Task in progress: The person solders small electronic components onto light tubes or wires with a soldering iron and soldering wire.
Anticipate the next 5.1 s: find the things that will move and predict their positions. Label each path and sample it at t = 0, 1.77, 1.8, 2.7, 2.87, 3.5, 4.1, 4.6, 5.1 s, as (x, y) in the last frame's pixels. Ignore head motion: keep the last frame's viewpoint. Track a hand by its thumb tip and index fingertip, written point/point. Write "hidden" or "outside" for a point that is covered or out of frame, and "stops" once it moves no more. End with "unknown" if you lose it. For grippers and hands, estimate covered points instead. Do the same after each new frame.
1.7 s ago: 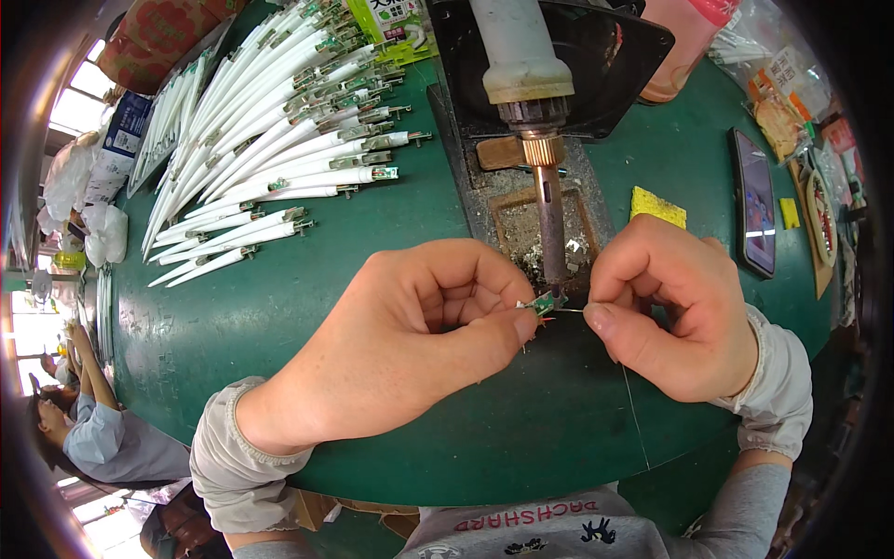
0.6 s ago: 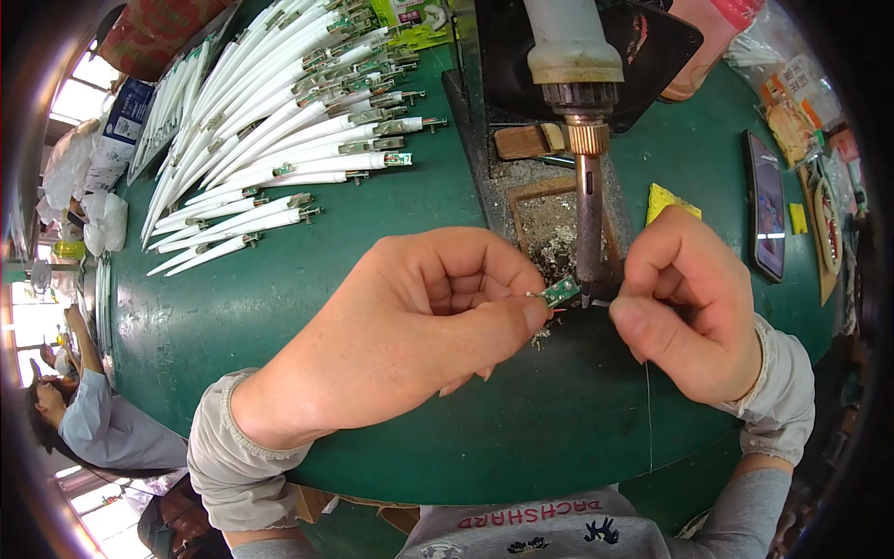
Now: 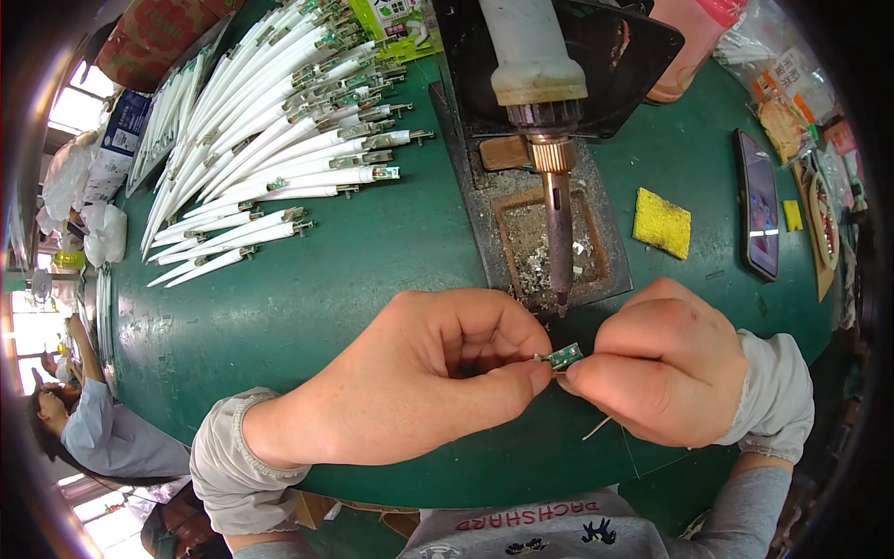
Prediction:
thin solder wire: (624, 439) (623, 397) (623, 397) (638, 394) (633, 401) (634, 393) (632, 383) (625, 392) (620, 401)
white light tube with circuit board: (559, 359) (489, 336) (489, 336) (525, 326) (491, 336) (497, 348) (476, 374) (370, 411) (421, 415)
white light tube with circuit board: (244, 240) (244, 240) (244, 240) (244, 240) (244, 240) (244, 240) (244, 240) (244, 240) (315, 294)
left hand: (541, 381)/(545, 372) (527, 344)/(517, 322) (527, 344)/(517, 323) (528, 350)/(516, 323) (533, 342)/(519, 320) (528, 360)/(521, 335) (515, 378)/(517, 354) (531, 409)/(538, 387) (292, 247)/(298, 219)
right hand: (583, 375)/(578, 372) (609, 335)/(624, 310) (609, 337)/(625, 311) (611, 325)/(633, 296) (603, 343)/(627, 311) (617, 308)/(639, 286) (607, 293)/(619, 283) (592, 309)/(606, 303) (571, 340)/(589, 330)

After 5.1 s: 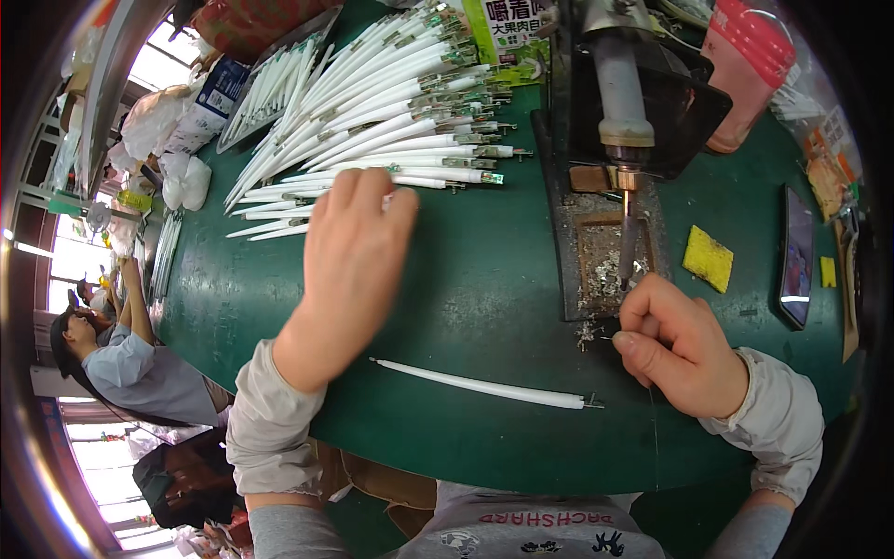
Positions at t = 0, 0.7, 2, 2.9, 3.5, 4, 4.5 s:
thin solder wire: (652, 402) (643, 421) (645, 426) (649, 397) (644, 388) (654, 396) (657, 381)
white light tube with circuit board: (417, 265) (555, 369) (532, 374) (540, 337) (537, 326) stops
left hand: (393, 225)/(405, 201) (565, 381)/(576, 353) (571, 387)/(579, 365) (573, 341)/(574, 327) (582, 327)/(582, 309) stops
right hand: (620, 341)/(636, 336) (623, 377)/(621, 353) (616, 383)/(626, 360) (646, 326)/(660, 318) (649, 314)/(664, 304) (636, 345)/(659, 313) (673, 298)/(683, 293)

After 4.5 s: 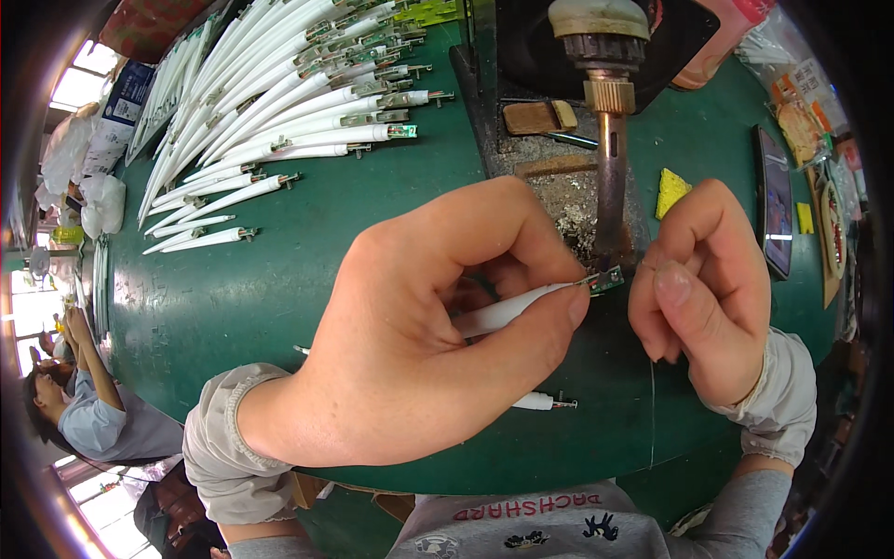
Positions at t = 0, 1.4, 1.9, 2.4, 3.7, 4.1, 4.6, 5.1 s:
thin solder wire: (652, 380) (652, 401) (634, 380) (632, 381) (639, 369) (634, 410) (632, 408) (653, 395)
white light tube with circuit board: (486, 319) (496, 325) (514, 292) (538, 282) (534, 386) stops
white light tube with circuit board: (332, 137) (332, 137) (332, 137) (332, 137) hidden (577, 351) (497, 359) (489, 330)
left hand: (546, 316)/(545, 293) (536, 344)/(536, 315) (554, 313)/(543, 270) (553, 315)/(540, 268) (381, 151)/(394, 125) (497, 355)/(535, 325) (541, 368)/(539, 339) (521, 330)/(521, 312)
right hand: (671, 275)/(674, 259) (624, 349)/(640, 329) (620, 305)/(630, 278) (622, 306)/(631, 276) (605, 297)/(617, 282) (599, 353)/(598, 318) (602, 356)/(601, 325) (630, 309)/(639, 293)

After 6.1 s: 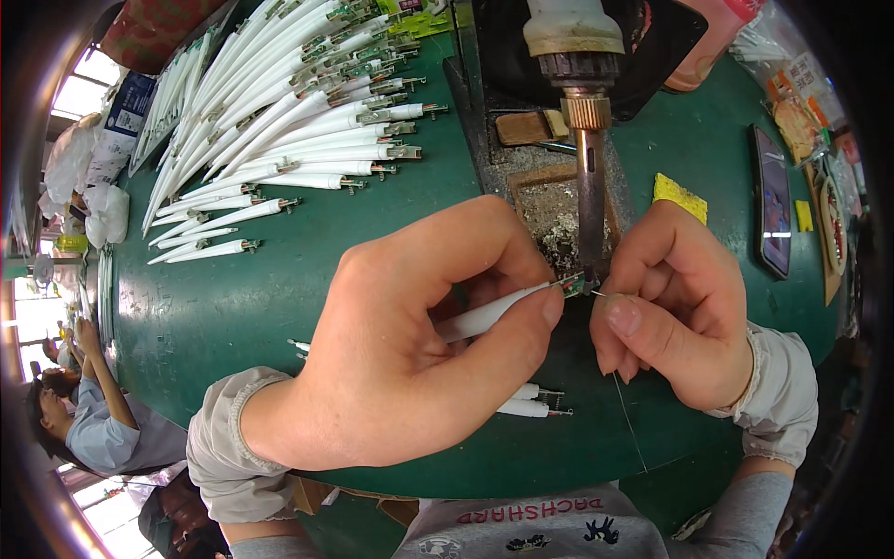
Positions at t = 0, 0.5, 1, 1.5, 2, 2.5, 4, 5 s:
thin solder wire: (620, 391) (624, 389) (628, 386) (630, 385) (631, 391) (619, 407) (651, 433) (638, 391)
white light tube with circuit board: (472, 321) (471, 324) (468, 325) (340, 357) (422, 411) stops
white light tube with circuit board: hidden hidden hidden hidden hidden (560, 346) (495, 355) (484, 326)
left hand: (521, 315)/(518, 301) (527, 315)/(524, 301) (519, 319)/(516, 302) (524, 349)/(533, 339) (375, 154)/(375, 138) (501, 363)/(521, 346) (526, 366)/(531, 340) (531, 323)/(526, 300)

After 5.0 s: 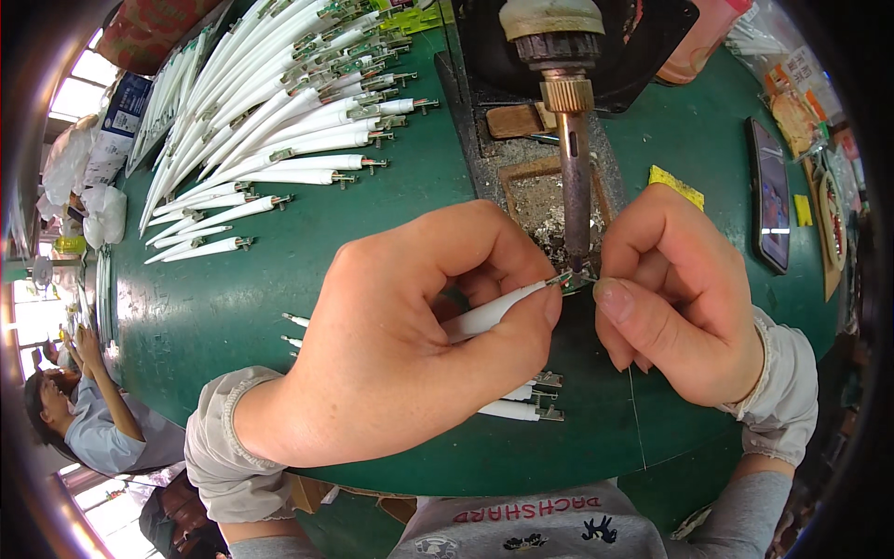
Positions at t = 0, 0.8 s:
white light tube with circuit board: (475, 320) (496, 330)
left hand: (523, 316)/(517, 293) (531, 342)/(529, 319)
right hand: (609, 302)/(623, 278) (579, 338)/(595, 282)

